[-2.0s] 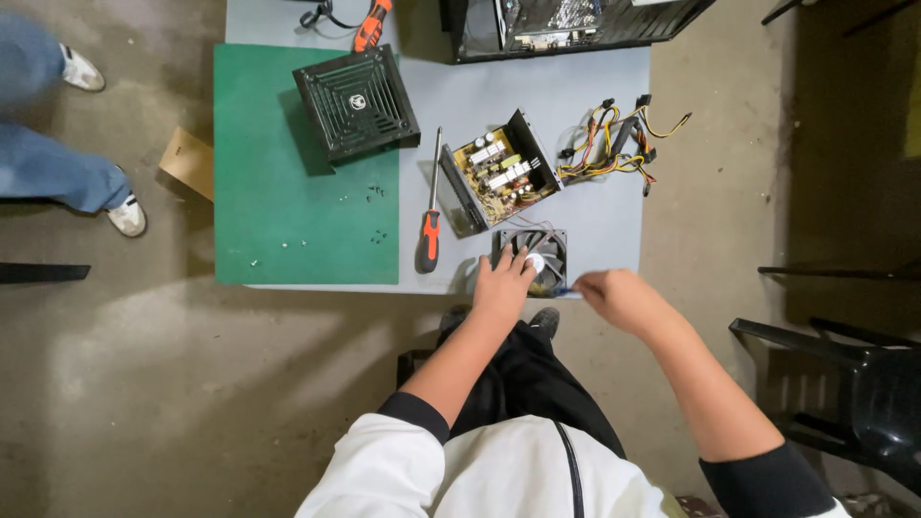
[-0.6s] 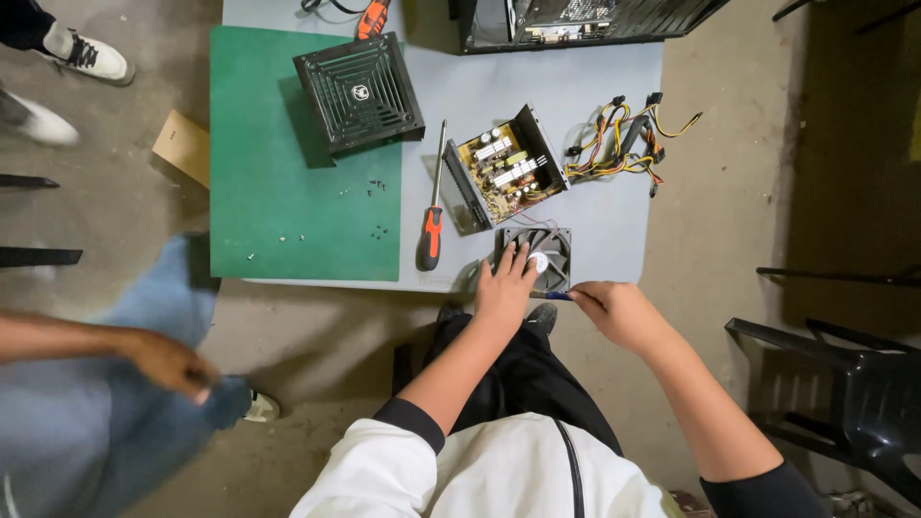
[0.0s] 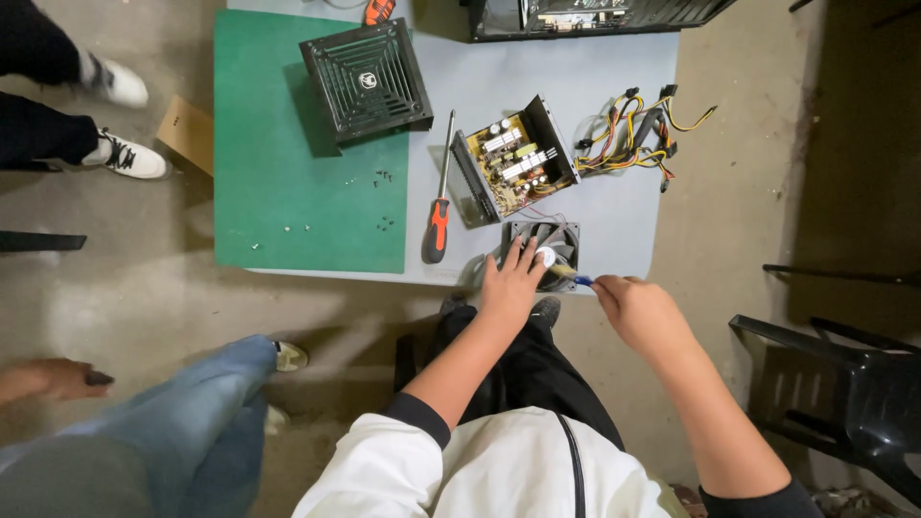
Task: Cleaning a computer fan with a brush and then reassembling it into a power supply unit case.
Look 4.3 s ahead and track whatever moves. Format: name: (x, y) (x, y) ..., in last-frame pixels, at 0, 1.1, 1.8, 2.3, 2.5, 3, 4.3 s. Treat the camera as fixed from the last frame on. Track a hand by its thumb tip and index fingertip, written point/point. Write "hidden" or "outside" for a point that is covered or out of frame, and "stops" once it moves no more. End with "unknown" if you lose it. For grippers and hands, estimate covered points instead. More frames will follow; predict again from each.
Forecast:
blue-handled paintbrush: (580, 279) (578, 280) (600, 265) (595, 258) (591, 265) (588, 263) (587, 257)
right hand: (600, 292)/(597, 284) (596, 295)/(592, 284) (620, 279)/(615, 267) (614, 266)/(609, 257) (607, 271)/(600, 263) (604, 270)/(599, 262) (603, 261)/(594, 254)

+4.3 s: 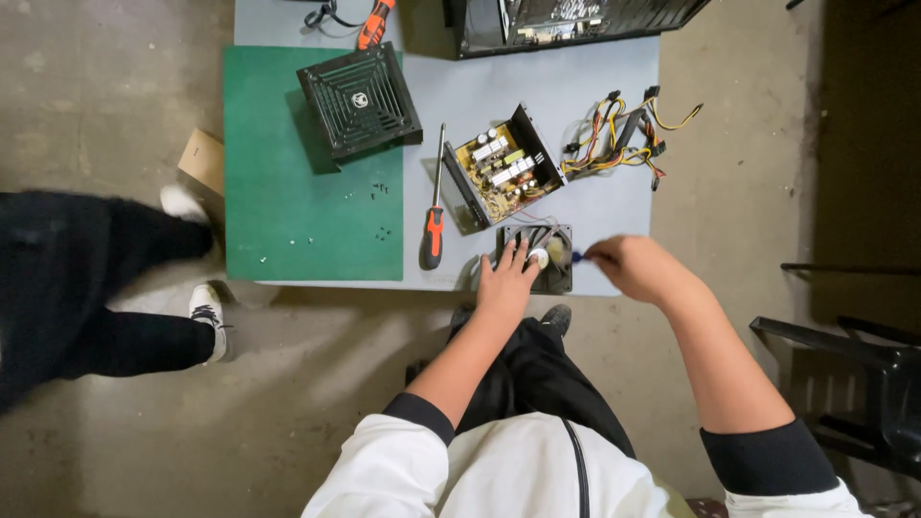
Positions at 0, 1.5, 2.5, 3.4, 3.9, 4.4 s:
blue-handled paintbrush: (578, 256) (599, 252) (583, 239) (598, 271) (598, 318) (609, 295)
left hand: (517, 284)/(535, 261) (543, 299)/(525, 228) (530, 298)/(529, 227) (533, 296)/(533, 234) (533, 297)/(523, 239) (529, 298)/(531, 234)
right hand: (594, 258)/(586, 253) (618, 260)/(612, 252) (602, 246)/(596, 240) (611, 284)/(609, 274) (617, 321)/(608, 314) (634, 306)/(626, 294)

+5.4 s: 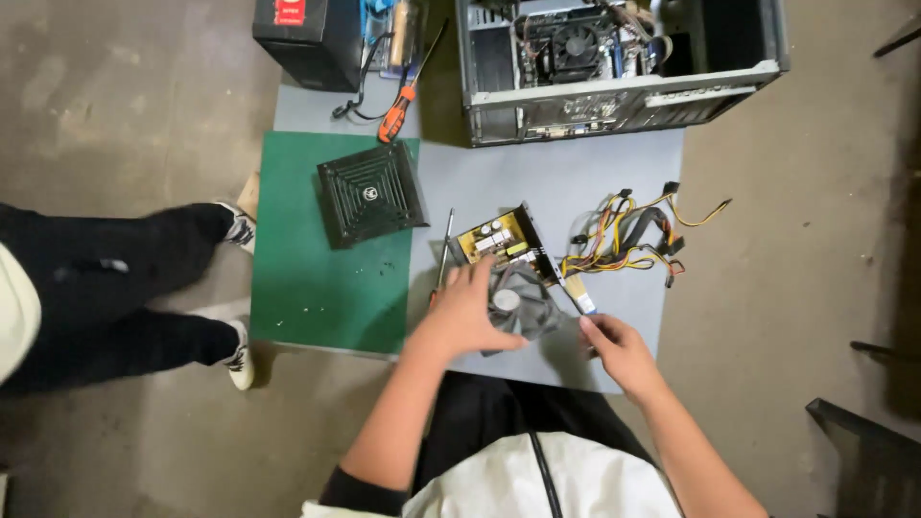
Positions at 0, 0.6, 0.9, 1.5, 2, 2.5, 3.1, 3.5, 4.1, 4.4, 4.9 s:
black computer fan: (512, 301) (542, 333) (538, 335) (526, 356) (534, 348) hidden hidden hidden hidden hidden hidden
black power supply cover with fan grille: (371, 194) (371, 194) (369, 197) (399, 260) (429, 300) (530, 317) (521, 331) (526, 355) (553, 363) (553, 362) (545, 362)
left hand: (525, 348)/(491, 258) (439, 264)/(377, 167) (371, 256)/(365, 151) (401, 329)/(368, 203) (414, 302)/(426, 238) (541, 389)/(542, 263) (533, 408)/(526, 285) (521, 351)/(501, 299) (522, 336)/(510, 325) (516, 337)/(512, 330) (516, 331)/(509, 320)
right hand: (584, 319)/(584, 321) (584, 346)/(576, 337) (576, 355)/(572, 344) (567, 374)/(563, 361) (583, 367)/(573, 361) (573, 351)/(565, 346) (554, 353)/(551, 361) (566, 356)/(564, 371) (591, 339)/(587, 349) (593, 346)/(587, 352) (605, 359)/(583, 355)

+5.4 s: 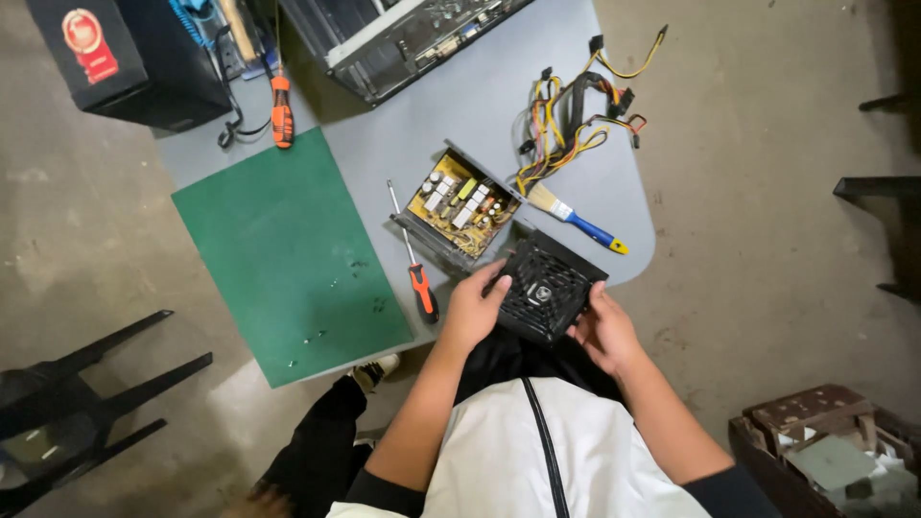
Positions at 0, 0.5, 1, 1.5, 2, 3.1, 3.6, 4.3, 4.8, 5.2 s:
black power supply cover with fan grille: (543, 291) (525, 304) (473, 300) (459, 292) (474, 300) (457, 302) (455, 303) (457, 311) (456, 315) (450, 300)
left hand: (509, 274)/(503, 259) (487, 271)/(490, 266) (469, 249)/(470, 247) (459, 240)/(462, 241) (466, 259)/(475, 252) (444, 317)/(435, 309) (434, 316)/(430, 310) (418, 316)/(411, 319) (439, 314)/(425, 311) (434, 305)/(417, 299)
right hand: (597, 277)/(574, 286) (580, 306)/(556, 311) (494, 342)/(478, 331) (481, 341)/(480, 352) (483, 323)/(481, 319) (461, 321)/(450, 323) (531, 302)/(542, 318) (481, 287)/(474, 264) (476, 287)/(467, 267) (504, 260)/(485, 253)

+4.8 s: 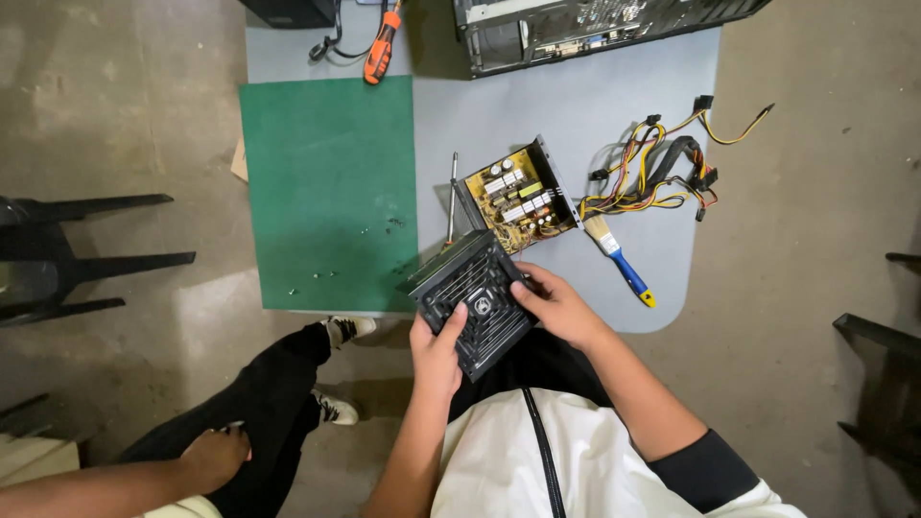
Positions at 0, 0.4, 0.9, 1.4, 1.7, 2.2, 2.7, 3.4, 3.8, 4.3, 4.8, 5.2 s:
black power supply cover with fan grille: (479, 304) (478, 288) (491, 263) (499, 245) (507, 233) (499, 233) (499, 233) (501, 242) (502, 254) (486, 275) (484, 280) (481, 280)
left hand: (468, 297)/(453, 289) (467, 286)/(451, 275) (490, 262)/(474, 256) (477, 241)/(477, 241) (487, 226)/(489, 219) (471, 225)/(481, 218) (471, 214)/(487, 215) (486, 224)/(484, 226) (483, 242)/(484, 247) (460, 267)/(461, 266) (466, 285)/(459, 281) (467, 284)/(465, 274)
right hand: (506, 285)/(501, 263) (540, 269)/(523, 256) (555, 271)/(547, 251) (553, 278)/(567, 241) (552, 268)/(570, 242) (546, 271)/(557, 254) (542, 276)/(554, 263) (537, 288)/(554, 258) (541, 299)/(558, 266) (536, 300)/(546, 267) stops

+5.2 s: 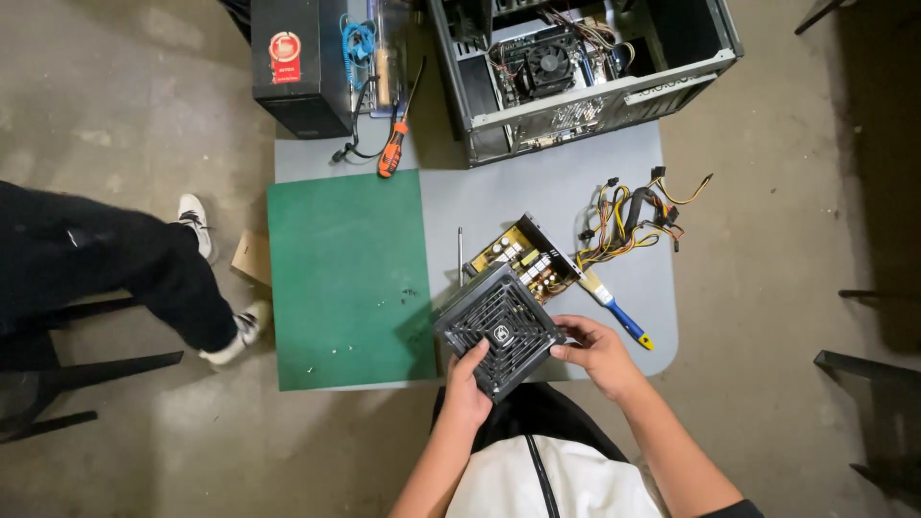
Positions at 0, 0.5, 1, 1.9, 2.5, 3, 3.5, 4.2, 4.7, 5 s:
black power supply cover with fan grille: (499, 332) (501, 337) (510, 349) (532, 371) (539, 374) (541, 373) (545, 377) (542, 388) (537, 390) (546, 385)
left hand: (491, 333)/(486, 326) (495, 340)/(487, 335) (507, 357)/(500, 350) (528, 383)/(519, 372) (529, 387)/(527, 376) (531, 384)/(531, 374) (545, 386)/(536, 379) (538, 392)/(530, 387) (533, 395)/(526, 390) (541, 396)/(536, 386)
right hand: (548, 353)/(552, 319) (547, 357)/(549, 322) (566, 349)/(554, 314) (574, 335)/(551, 318) (581, 337)/(561, 324) (583, 335)/(574, 332) (586, 340)/(577, 336) (625, 316)/(615, 311) (506, 310)/(506, 303) (434, 278)/(438, 269)

